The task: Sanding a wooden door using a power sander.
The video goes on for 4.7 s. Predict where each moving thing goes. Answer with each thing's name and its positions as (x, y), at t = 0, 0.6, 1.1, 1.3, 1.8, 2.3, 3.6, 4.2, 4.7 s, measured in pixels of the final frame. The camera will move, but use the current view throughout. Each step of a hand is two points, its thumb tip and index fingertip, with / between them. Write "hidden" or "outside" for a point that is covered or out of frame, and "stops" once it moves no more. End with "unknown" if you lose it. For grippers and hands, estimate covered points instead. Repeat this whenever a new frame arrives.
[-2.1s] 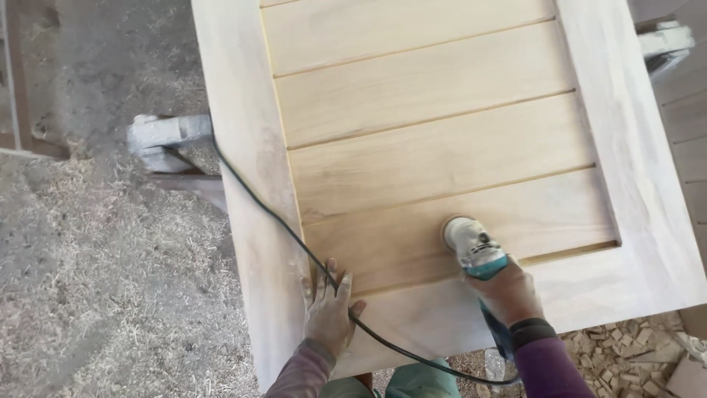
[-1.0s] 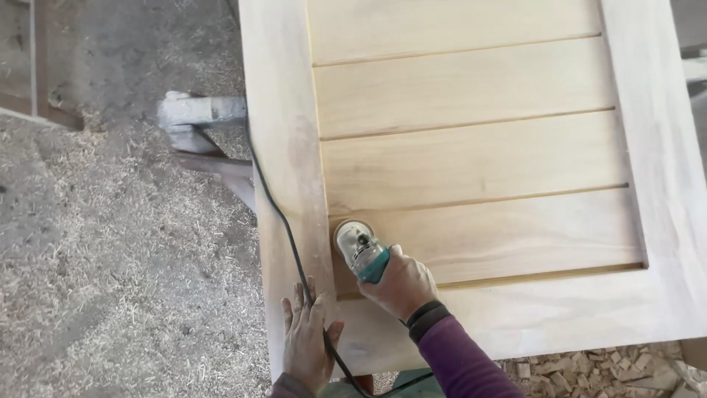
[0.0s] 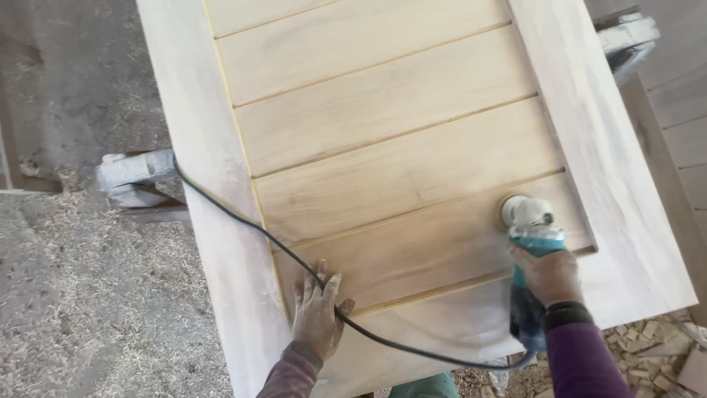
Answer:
teal corded power sander: (536, 241) (360, 294) (309, 260) (310, 270) (380, 261) (489, 265) (474, 351) (616, 317) (549, 320)
left hand: (350, 301)/(336, 275) (283, 375)/(271, 350) (274, 378)/(264, 354) (283, 378)/(272, 353) (321, 357)/(308, 336) (307, 380)/(295, 366) (346, 392)/(329, 357) (388, 384)/(368, 350) (383, 396)/(370, 360)
right hand: (508, 250)/(525, 255) (347, 310)/(377, 295) (294, 280)/(326, 261) (298, 289)/(329, 269) (368, 278)/(394, 261) (463, 277)/(486, 283) (457, 365)/(486, 352) (588, 316)/(611, 328) (525, 328)/(548, 331)

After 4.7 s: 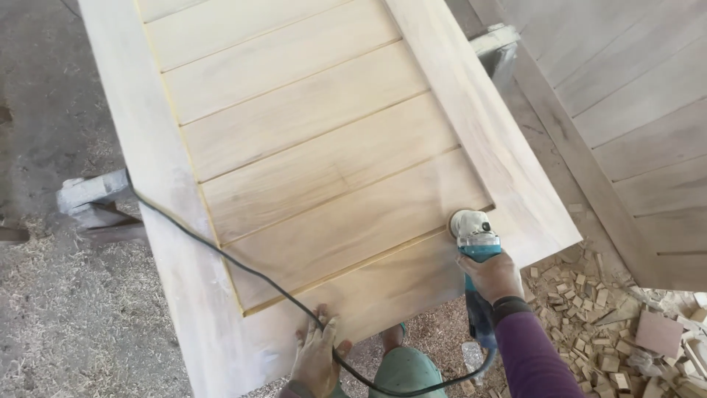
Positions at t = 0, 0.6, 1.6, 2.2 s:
teal corded power sander: (479, 251) (397, 284) (273, 345) (344, 316)
left hand: (346, 342)/(333, 316) outside/(281, 375) outside outside/(254, 396)
right hand: (460, 260)/(482, 262) (375, 295)/(401, 290) (264, 368)/(289, 339) (325, 333)/(350, 321)

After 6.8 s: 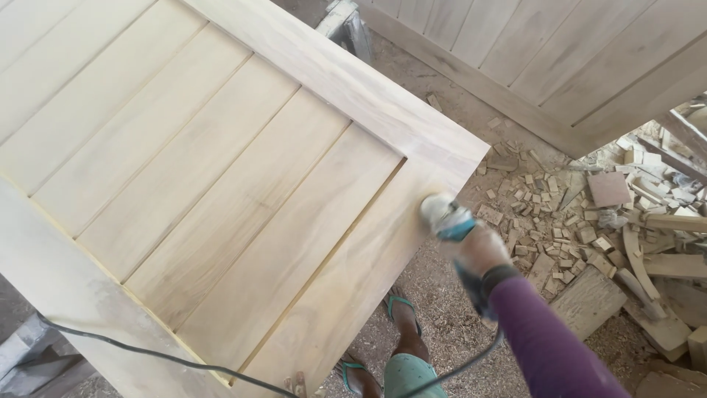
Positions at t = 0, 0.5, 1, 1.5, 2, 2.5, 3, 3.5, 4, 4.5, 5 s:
teal corded power sander: (455, 228) (456, 232) (422, 276) (375, 321) (328, 364) outside outside (380, 344) (376, 323) outside (313, 366)
right hand: (442, 244)/(453, 241) (439, 246)/(458, 237) (405, 294)/(434, 278) (360, 342)/(386, 318) (317, 386)/(343, 359) outside outside/(329, 385) (376, 371)/(387, 341) (360, 344)/(384, 324) outside/(299, 388) (311, 390)/(325, 357)

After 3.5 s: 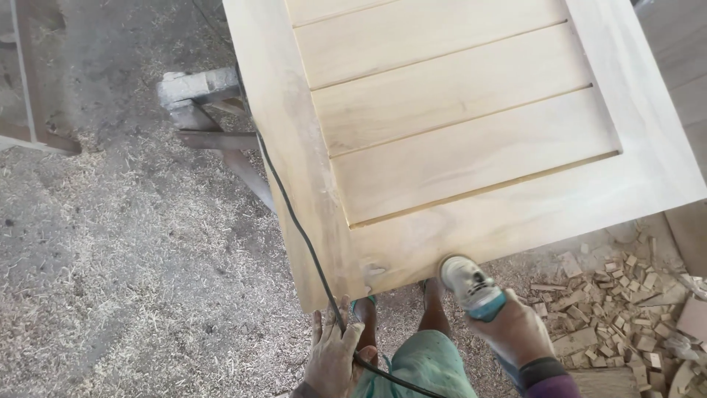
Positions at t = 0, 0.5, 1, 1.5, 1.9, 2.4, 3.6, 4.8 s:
teal corded power sander: (484, 303) (490, 284) (384, 293) (423, 281) (463, 270) (538, 245) (463, 249) (685, 217)
left hand: (372, 348)/(358, 324) (367, 352)/(354, 332) (354, 351)/(340, 331) (363, 349)/(347, 328) (366, 348)/(350, 329) (363, 348)/(348, 327) (392, 327)/(376, 302) (485, 298)/(467, 273)
right hand: (469, 321)/(491, 305) (467, 292)/(491, 290) (377, 307)/(400, 290) (413, 297)/(436, 281) (449, 286)/(471, 273) (510, 250)/(531, 255) (453, 264)/(476, 252) (653, 214)/(671, 230)

